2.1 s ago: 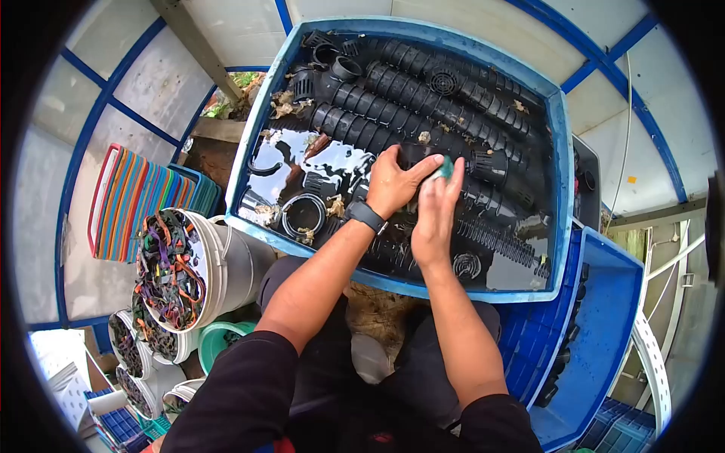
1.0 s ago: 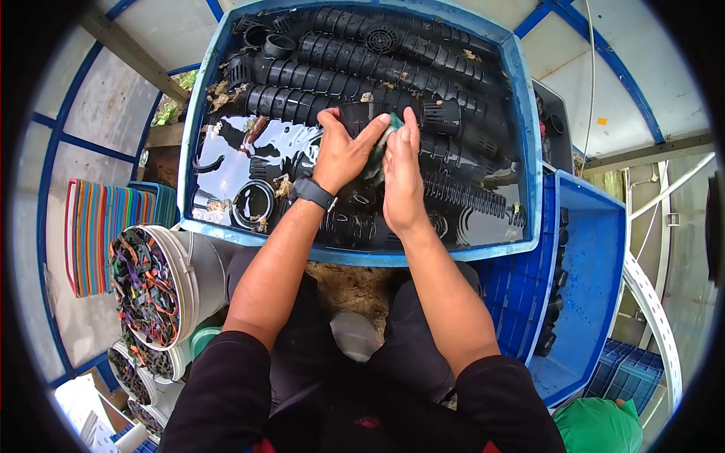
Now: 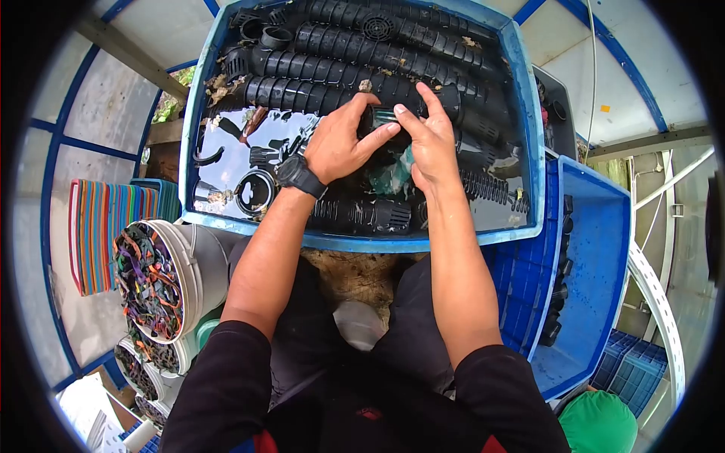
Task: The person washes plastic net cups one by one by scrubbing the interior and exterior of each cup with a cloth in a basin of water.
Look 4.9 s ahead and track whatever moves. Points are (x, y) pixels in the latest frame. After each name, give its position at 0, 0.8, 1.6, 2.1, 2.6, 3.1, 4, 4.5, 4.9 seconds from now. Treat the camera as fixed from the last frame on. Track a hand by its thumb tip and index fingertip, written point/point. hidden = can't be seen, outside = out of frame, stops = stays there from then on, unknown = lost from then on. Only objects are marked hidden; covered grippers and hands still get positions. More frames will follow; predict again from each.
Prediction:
green and white cloth: (394, 174) (382, 182) (390, 169) (384, 167) (393, 170) (409, 139) (407, 147) (392, 143) (398, 148)
black plastic net cup: (383, 120) (380, 116) (379, 116) (363, 116) (379, 129) (370, 124) (377, 128) (372, 128) (350, 115)
left hand: (391, 125)/(377, 105) (376, 100)/(360, 99) (377, 103)/(376, 100) (401, 120)/(350, 110) (415, 147)/(364, 108) (382, 137)/(363, 100) (382, 142)/(374, 102) (380, 147)/(376, 106) (367, 129)/(345, 101)
right hand: (398, 109)/(420, 84) (374, 123)/(400, 82) (395, 107)/(412, 81) (413, 108)/(397, 84) (411, 115)/(386, 92) (416, 114)/(434, 92) (429, 119)/(433, 100) (392, 127)/(399, 99) (412, 117)/(415, 101)

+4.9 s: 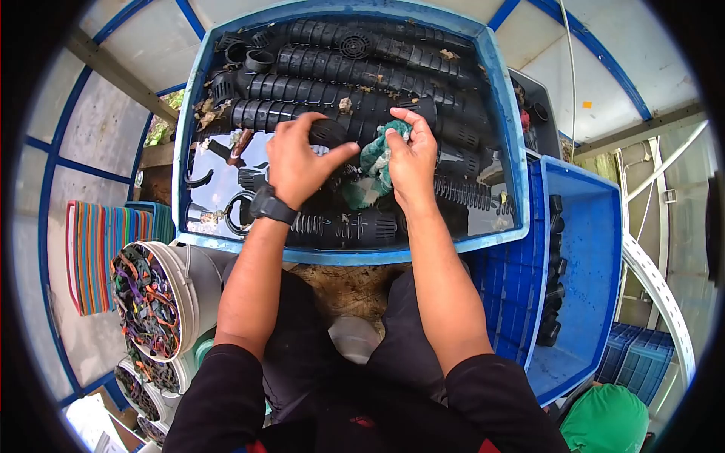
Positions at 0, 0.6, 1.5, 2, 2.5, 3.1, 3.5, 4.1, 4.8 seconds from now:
green and white cloth: (376, 162) (373, 168) (371, 172) (365, 177) (341, 173) (363, 152) (360, 155) (361, 182) (363, 184)
black plastic net cup: (330, 134) (300, 130) (311, 114) (298, 136) (292, 141) (330, 127) (334, 132) (340, 148) (355, 146)
left hand: (346, 146)/(324, 121) (265, 105)/(305, 105) (308, 110)/(299, 101) (259, 119)/(303, 103) (262, 117)/(305, 99) (316, 115)/(322, 104) (321, 115)/(326, 107) (332, 114)/(339, 137) (340, 117)/(333, 142)
right hand: (388, 131)/(390, 115) (376, 140)/(377, 123) (386, 126)/(385, 127) (334, 199)/(330, 176) (348, 138)/(335, 150) (372, 144)/(362, 113) (367, 138)/(361, 120) (363, 136)/(369, 145) (369, 140)/(370, 138)

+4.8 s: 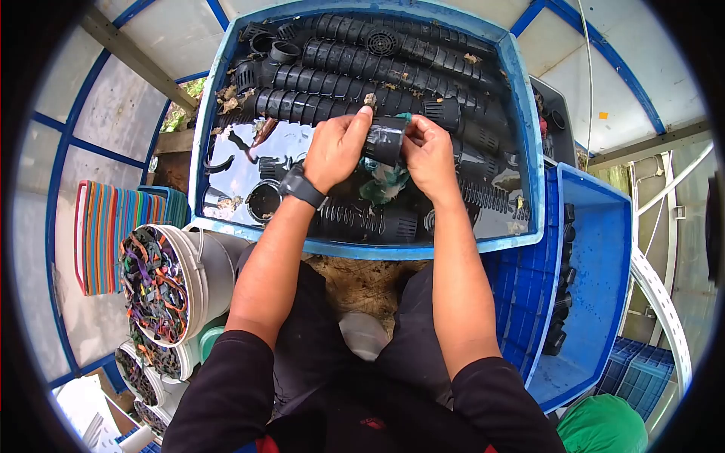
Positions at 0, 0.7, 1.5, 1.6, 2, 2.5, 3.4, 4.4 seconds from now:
green and white cloth: (386, 178) (391, 175) (365, 174) (362, 175) (350, 179) (349, 180) (375, 164) (380, 140)
black plastic net cup: (384, 139) (376, 136) (323, 93) (431, 92) (593, 271) (574, 277) hidden hidden
black plastic net cup: (442, 113) (442, 113) (442, 113) (442, 113) (442, 113) (378, 103) (360, 153) (356, 146)
left hand: (369, 110)/(359, 135) (384, 141)/(375, 115) (332, 70)/(309, 81) (467, 87)/(430, 85) (499, 146)/(492, 112) (396, 110)/(366, 108) (380, 158)/(360, 141) (383, 152)/(352, 140)
right hand: (395, 135)/(396, 133) (397, 131)/(392, 118) (382, 179)/(370, 163) (369, 184)/(357, 176) (358, 185)/(350, 168) (357, 182)/(357, 172) (400, 136)/(373, 141) (412, 121)/(370, 123)

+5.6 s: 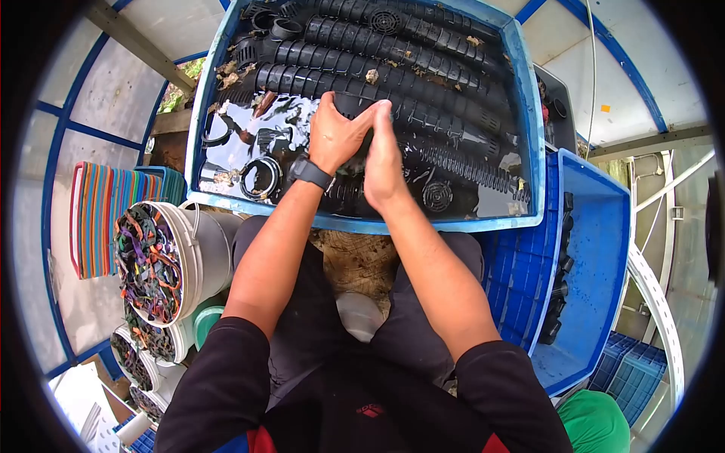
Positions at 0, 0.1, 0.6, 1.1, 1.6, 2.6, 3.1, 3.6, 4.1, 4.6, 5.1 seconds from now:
green and white cloth: (385, 107) (385, 107) (368, 138) (393, 123) (367, 133) (380, 122) (366, 137) (409, 115) (394, 152) (390, 153) (388, 149)
black plastic net cup: (353, 109) (371, 116) (356, 100) (374, 110) (352, 100) (359, 103) (352, 101) (368, 119) (391, 117) (385, 112) (373, 104)
left hand: (382, 112)/(345, 106) (393, 124)/(351, 110) (383, 107)/(339, 93) (394, 122)/(357, 98) (375, 94)/(335, 94) (381, 105)/(356, 101) (372, 103)/(352, 100) (382, 141)/(363, 97) (372, 94)/(373, 119) (372, 93)/(363, 99) (378, 99)/(364, 94)
right hand: (385, 108)/(356, 101) (415, 98)/(376, 97) (406, 107)/(366, 97) (438, 95)/(398, 90) (408, 103)/(367, 100) (410, 103)/(370, 99) (400, 104)/(362, 94) (432, 93)/(418, 94) (381, 123)/(378, 116) (375, 115)/(368, 118) (391, 93)/(380, 93)

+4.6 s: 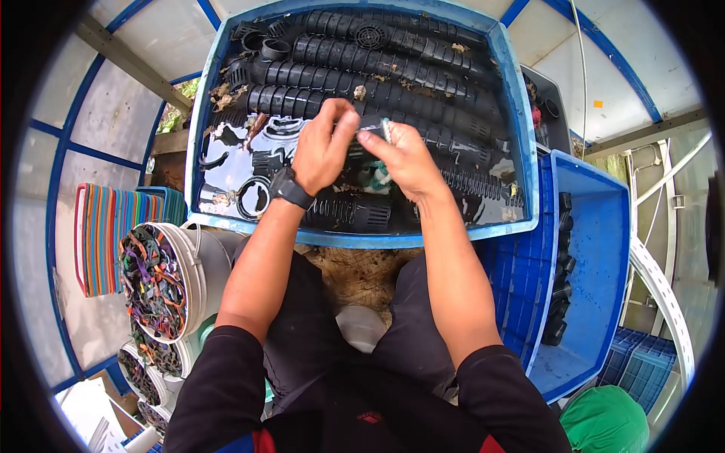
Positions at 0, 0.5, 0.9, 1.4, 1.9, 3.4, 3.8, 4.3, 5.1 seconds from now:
green and white cloth: (377, 170) (375, 166) (367, 157) (367, 158) (361, 157) (373, 136) (379, 135) (363, 107) (386, 133)
black plastic net cup: (368, 131) (359, 124) (363, 119) (362, 126) (360, 116) (312, 106) (338, 108) (351, 125) (347, 120)
left hand: (356, 113)/(349, 118) (362, 117)/(351, 113) (345, 101)/(343, 108) (344, 100)/(341, 109) (347, 116)/(350, 97) (282, 80)/(318, 84) (318, 83)/(325, 88) (361, 133)/(338, 109) (360, 134)/(339, 100)
right hand: (360, 134)/(354, 137) (375, 111)/(365, 111) (355, 128)/(352, 128) (360, 132)/(354, 123) (366, 118)/(355, 106) (405, 105)/(386, 110) (414, 103)/(395, 107) (362, 117)/(363, 129) (398, 112)/(393, 109)

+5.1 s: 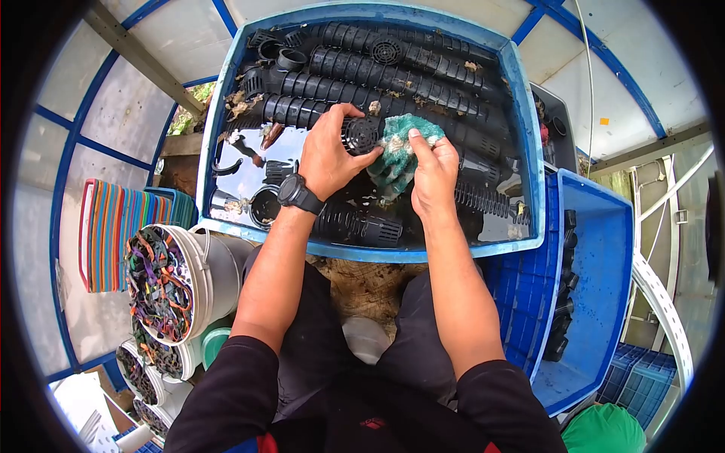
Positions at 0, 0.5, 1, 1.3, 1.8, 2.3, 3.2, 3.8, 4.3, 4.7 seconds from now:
green and white cloth: (402, 151) (367, 162) (390, 167) (412, 162) (402, 160) (395, 171) (401, 164) (369, 138) (387, 133) (405, 146)
black plastic net cup: (361, 135) (381, 89) (603, 285) (575, 277) stops
black plastic net cup: hidden hidden hidden (334, 177) (336, 152) (359, 134) (449, 120) stops
black plastic net cup: hidden hidden hidden hidden hidden hidden (360, 176) (351, 163) (370, 157) (371, 151)
left hand: (376, 150)/(357, 115) (370, 65)/(356, 77) (411, 94)/(405, 96) (337, 190)/(337, 168) (347, 171)/(323, 138) (371, 146)/(354, 122) (359, 191)/(354, 159) (361, 159)/(351, 147) (374, 174)/(372, 135) (375, 169)/(370, 131)
right hand: (414, 130)/(409, 127) (363, 173)/(370, 172) (402, 139)/(401, 143) (425, 130)/(424, 139) (408, 138)/(407, 144) (390, 133)/(384, 142) (382, 173)/(386, 174) (363, 154)/(363, 153) (394, 130)/(381, 135) (433, 123)/(414, 123)

